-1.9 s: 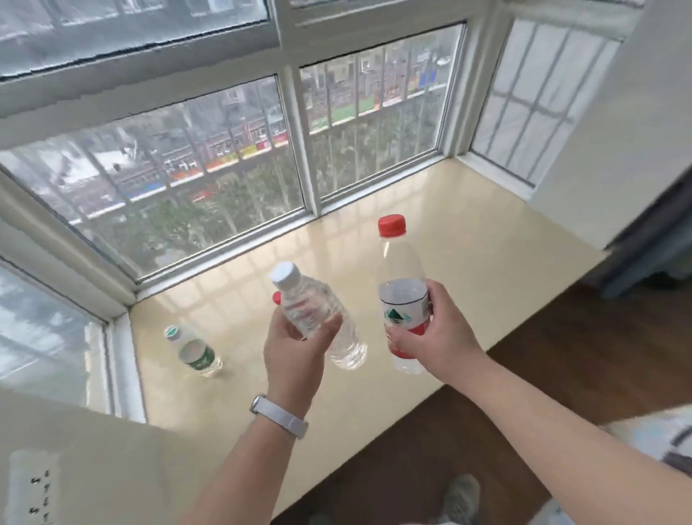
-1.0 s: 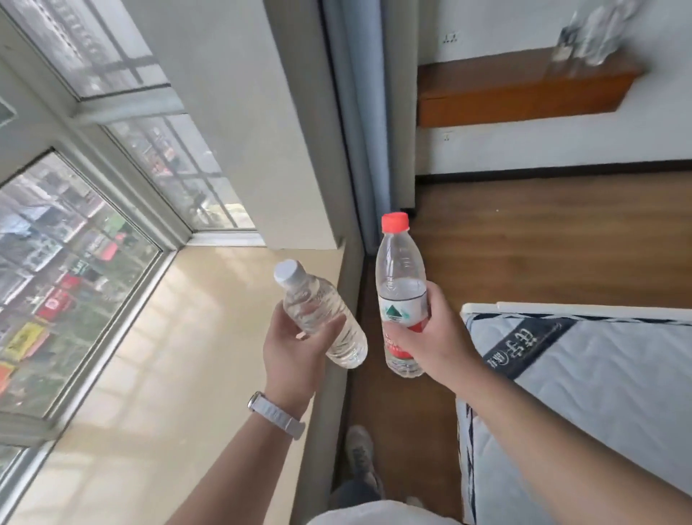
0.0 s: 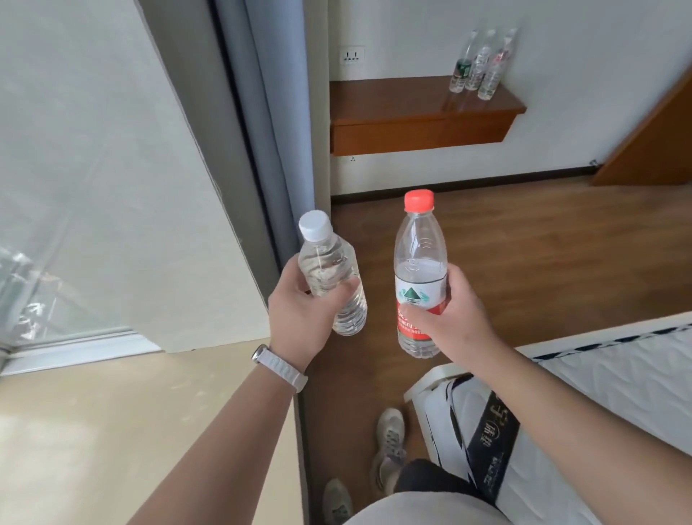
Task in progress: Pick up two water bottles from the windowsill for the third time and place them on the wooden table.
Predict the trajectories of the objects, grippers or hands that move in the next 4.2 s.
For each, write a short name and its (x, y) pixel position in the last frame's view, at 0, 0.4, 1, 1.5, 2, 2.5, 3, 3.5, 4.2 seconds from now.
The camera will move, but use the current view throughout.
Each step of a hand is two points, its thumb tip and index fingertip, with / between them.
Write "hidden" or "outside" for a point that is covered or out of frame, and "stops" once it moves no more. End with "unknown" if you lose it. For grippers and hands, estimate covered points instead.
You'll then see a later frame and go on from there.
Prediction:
clear unlabeled bottle with white cap: (332, 274) (357, 214) (419, 139) (401, 103) (407, 82) (424, 73) (466, 69) (474, 80) (476, 87)
red-capped bottle with red and white label: (419, 276) (430, 183) (490, 117) (455, 79) (455, 56) (471, 49) (518, 45) (521, 51) (521, 65)
left hand: (352, 280)/(329, 259) (386, 202)/(370, 182) (449, 121)/(434, 103) (416, 77)/(409, 67) (417, 58)/(412, 49) (442, 47)/(436, 39) (487, 44)/(477, 38) (489, 56)/(480, 51) (492, 69)/(489, 55)
right hand: (400, 309)/(420, 268) (411, 209)/(427, 182) (470, 133)/(488, 118) (439, 93)/(455, 84) (442, 70)/(456, 60) (458, 59)/(471, 52) (503, 54)/(519, 49) (508, 60)/(523, 54) (509, 72)/(522, 69)

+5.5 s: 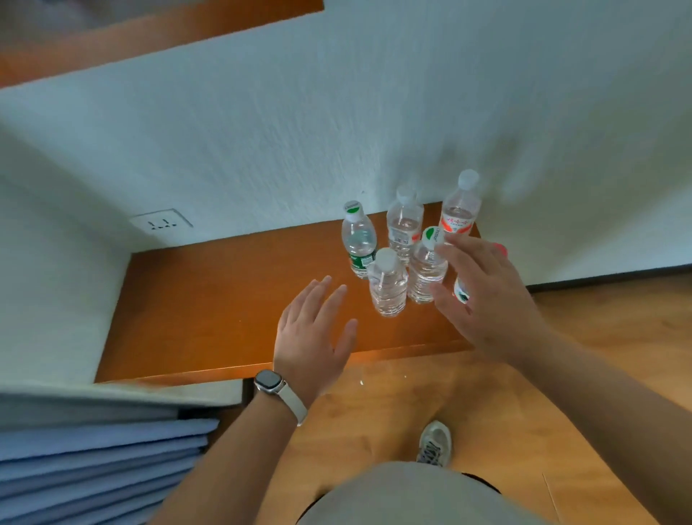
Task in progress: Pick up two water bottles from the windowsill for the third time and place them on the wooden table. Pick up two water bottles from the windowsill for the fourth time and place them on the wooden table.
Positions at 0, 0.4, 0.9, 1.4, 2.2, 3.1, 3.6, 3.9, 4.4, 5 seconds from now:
left hand: (353, 317)/(341, 289) (195, 403)/(190, 367) outside outside outside unknown
right hand: (433, 283)/(437, 252) (245, 379)/(252, 335) outside outside outside unknown

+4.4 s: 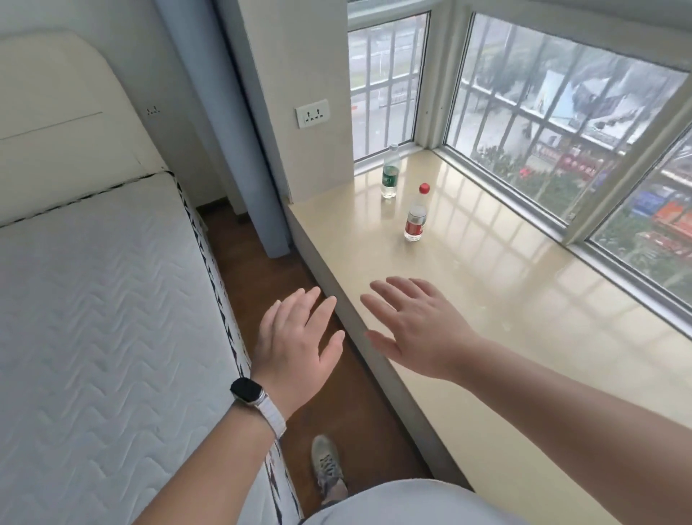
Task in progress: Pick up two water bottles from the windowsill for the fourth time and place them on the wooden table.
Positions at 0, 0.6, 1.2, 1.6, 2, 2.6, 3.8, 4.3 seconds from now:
green-label bottle with green and white cap: (390, 173) (390, 173) (390, 173) (390, 173) (390, 173) (390, 173) (399, 170) (393, 142)
red-capped bottle with red and white label: (417, 213) (417, 213) (417, 213) (417, 213) (417, 213) (417, 213) (425, 207) (416, 173)
left hand: (336, 331)/(327, 302) (219, 257)/(214, 237) (238, 175)/(237, 163) (288, 130)/(290, 123) (326, 122)/(333, 116) (359, 125)/(369, 125) (405, 168)/(402, 160) (392, 140)/(397, 130)
right hand: (370, 329)/(373, 302) (236, 242)/(249, 224) (261, 169)/(270, 166) (306, 135)/(316, 132) (336, 129)/(350, 133) (365, 130)/(385, 141) (413, 196)/(431, 198) (400, 162)/(420, 164)

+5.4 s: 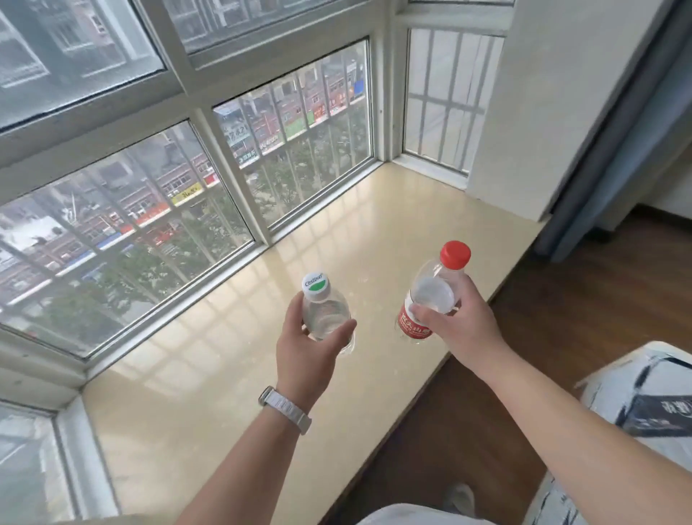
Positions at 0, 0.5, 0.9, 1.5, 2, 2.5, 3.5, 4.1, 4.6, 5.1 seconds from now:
green-label bottle with green and white cap: (325, 312) (519, 239) (576, 199) (668, 149) outside outside outside outside outside outside
red-capped bottle with red and white label: (431, 293) (624, 262) (665, 237) outside outside outside outside outside outside outside
left hand: (353, 324)/(322, 294) (546, 258)/(518, 226) (597, 210)/(579, 185) (686, 162)/(680, 137) outside outside outside outside outside outside
right hand: (410, 308)/(428, 277) (610, 262)/(628, 243) (641, 233)/(673, 219) outside outside outside outside outside outside outside

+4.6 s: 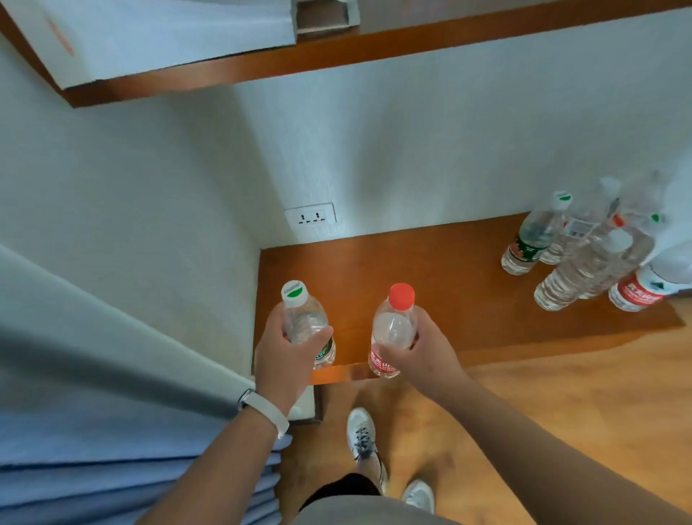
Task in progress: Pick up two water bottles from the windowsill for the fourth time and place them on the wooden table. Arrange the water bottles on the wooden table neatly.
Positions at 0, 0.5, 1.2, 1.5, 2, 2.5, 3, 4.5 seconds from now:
clear unlabeled bottle with white cap: (578, 272) (578, 272) (578, 272) (578, 272) (578, 272) (578, 272) (578, 272) (412, 274)
green-label bottle with green and white cap: (307, 323) (281, 271) (253, 279) stops
red-capped bottle with red and white label: (393, 330) (345, 271) (296, 272) stops
clear unlabeled bottle with green and white cap: (622, 258) (622, 258) (622, 258) (622, 258) (622, 258) (622, 258) (622, 258) (492, 263)
left hand: (329, 326)/(296, 301) (298, 273)/(271, 256) (274, 275)/(244, 267) (263, 266)/(233, 257) (287, 232)/(277, 217) (402, 235)/(400, 219) (599, 256)/(588, 234) (444, 258)/(418, 243)
right hand: (374, 347)/(388, 317) (329, 286)/(340, 255) (289, 290)/(288, 262) (287, 290)/(288, 261) (304, 230)/(309, 207) (427, 228)/(434, 215) (642, 237)/(640, 228) (484, 266)/(495, 241)

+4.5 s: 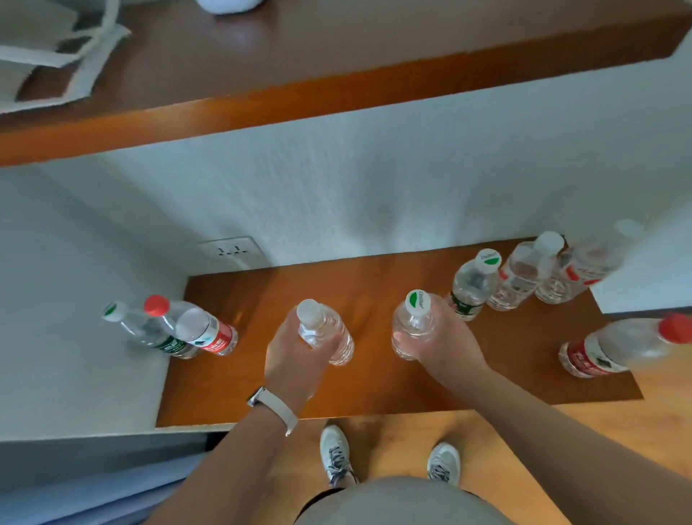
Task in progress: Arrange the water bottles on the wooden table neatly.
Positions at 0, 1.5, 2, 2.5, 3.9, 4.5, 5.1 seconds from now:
clear unlabeled bottle with white cap: (324, 331) (231, 316) stops
red-capped bottle with red and white label: (621, 347) (621, 347) (621, 347) (621, 347) (408, 316) (373, 308) (377, 306)
clear unlabeled bottle with green and white cap: (414, 324) (265, 315) (266, 312) stops
green-label bottle with green and white cap: (474, 285) (474, 285) (474, 285) (474, 285) (334, 317) (322, 307) (335, 308)
left hand: (342, 331)/(317, 308) (227, 297)/(190, 286) (315, 256)/(309, 236) (499, 273)/(496, 248) (344, 307)/(323, 294) (334, 299)/(311, 288) (344, 277)/(314, 259)
right hand: (393, 337)/(413, 304) (251, 336)/(259, 295) (328, 265)/(338, 241) (571, 294)/(584, 275) (396, 322)/(405, 295) (358, 319)/(363, 286) (379, 283)/(376, 249)

